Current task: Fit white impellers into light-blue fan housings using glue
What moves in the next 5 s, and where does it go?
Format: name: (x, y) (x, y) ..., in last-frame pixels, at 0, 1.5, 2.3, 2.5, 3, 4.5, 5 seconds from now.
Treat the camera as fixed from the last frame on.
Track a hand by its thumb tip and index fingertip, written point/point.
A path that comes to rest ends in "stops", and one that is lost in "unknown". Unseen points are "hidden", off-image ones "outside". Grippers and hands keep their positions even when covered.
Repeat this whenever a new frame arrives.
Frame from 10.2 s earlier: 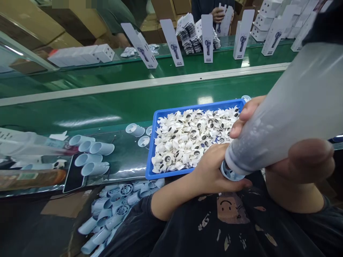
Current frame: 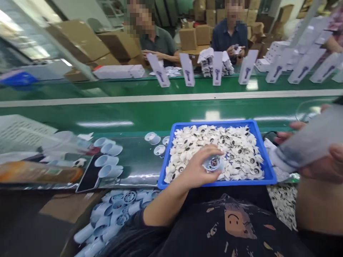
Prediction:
light-blue fan housing: (213, 163) (204, 141) (218, 151) (226, 162) (228, 165) (211, 120) (211, 120)
light-blue fan housing: (110, 171) (110, 171) (110, 171) (110, 171) (110, 171) (87, 178) (127, 153)
white impeller: hidden hidden (250, 160) (244, 157) (231, 158) hidden hidden
left hand: (218, 170)/(221, 153) (210, 147)/(207, 133) (221, 158)/(221, 143) (228, 170)/(233, 152) (233, 165)/(234, 153) (127, 154)/(121, 149) (137, 154)/(124, 147)

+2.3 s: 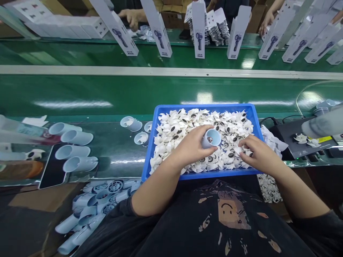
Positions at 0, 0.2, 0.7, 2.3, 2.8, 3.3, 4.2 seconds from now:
translucent glue bottle: (327, 124) (327, 124) (327, 124) hidden hidden (318, 122) (306, 136)
light-blue fan housing: (212, 139) (220, 151) (222, 155) (204, 102) stops
light-blue fan housing: (80, 164) (80, 164) (80, 164) (44, 174) (101, 141) (232, 161) (195, 134)
white impeller: (245, 148) (240, 147) (226, 148) hidden hidden hidden hidden
left hand: (215, 147)/(216, 130) (223, 161)/(228, 142) (228, 157)/(231, 144) (97, 142)/(89, 136) (113, 142)/(93, 134) (246, 176)/(242, 152) (209, 139)/(202, 121)
right hand: (240, 153)/(238, 149) (247, 146)/(237, 143) (221, 152)/(221, 152) unknown

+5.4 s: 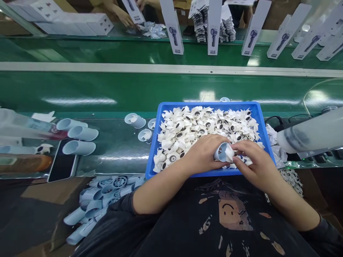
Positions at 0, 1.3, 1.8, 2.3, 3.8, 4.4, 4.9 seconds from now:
translucent glue bottle: (314, 133) hidden hidden hidden (337, 144) stops
light-blue fan housing: (222, 152) hidden (222, 100) stops
light-blue fan housing: (79, 148) (79, 148) (68, 158) (196, 141) (197, 127) (208, 133) (210, 134)
left hand: (230, 161)/(230, 146) (202, 91)/(199, 85) (90, 148)/(81, 143) (197, 151)/(194, 127) (214, 134)/(204, 116) (219, 140)/(214, 122) (219, 143)/(216, 125)

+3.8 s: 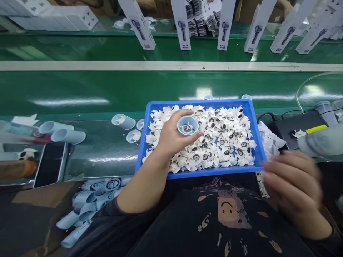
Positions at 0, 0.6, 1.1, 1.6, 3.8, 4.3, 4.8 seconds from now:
translucent glue bottle: (324, 141) (324, 141) (324, 141) (324, 141) hidden hidden (317, 124)
light-blue fan housing: (188, 126) (198, 133) (200, 134) (213, 147) (193, 94) stops
light-blue fan housing: (69, 136) (69, 136) (69, 136) (69, 136) (103, 135) (117, 142) (220, 163)
light-blue fan housing: (55, 128) (55, 128) (55, 128) (55, 128) (99, 124) (109, 131) (109, 131)
white impeller: hidden hidden (231, 155) (224, 146) hidden hidden hidden
left hand: (203, 134)/(193, 115) (209, 140)/(204, 121) (210, 142)/(206, 124) (219, 158)/(223, 138) (106, 126)/(102, 123) (120, 147)/(110, 140) (228, 177)/(225, 147)
right hand: (244, 162)/(238, 158) (239, 156)/(226, 155) (234, 157)/(228, 154) (225, 151)/(223, 143) unknown

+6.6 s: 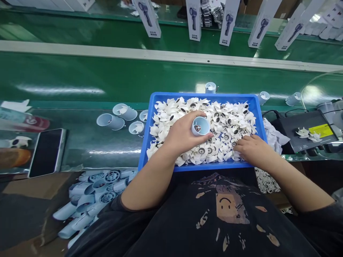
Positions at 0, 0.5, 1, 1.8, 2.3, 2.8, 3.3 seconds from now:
translucent glue bottle: (324, 130) (324, 130) (324, 130) (324, 130) (324, 133) (325, 135) outside
light-blue fan housing: (200, 126) (214, 141) (214, 145) (173, 89) (178, 87) stops
light-blue fan housing: (110, 121) (110, 121) (110, 121) (110, 121) (115, 120) (205, 133) (245, 160)
white impeller: hidden (230, 141) (219, 141) hidden hidden hidden hidden
left hand: (212, 134)/(205, 118) (221, 152)/(222, 133) (220, 144)/(224, 133) (182, 80)/(176, 71) (121, 126)/(109, 114) (199, 143)/(212, 120) (258, 167)/(255, 152)
right hand: (241, 150)/(237, 153) (235, 141)/(225, 136) (214, 139)/(213, 137) unknown

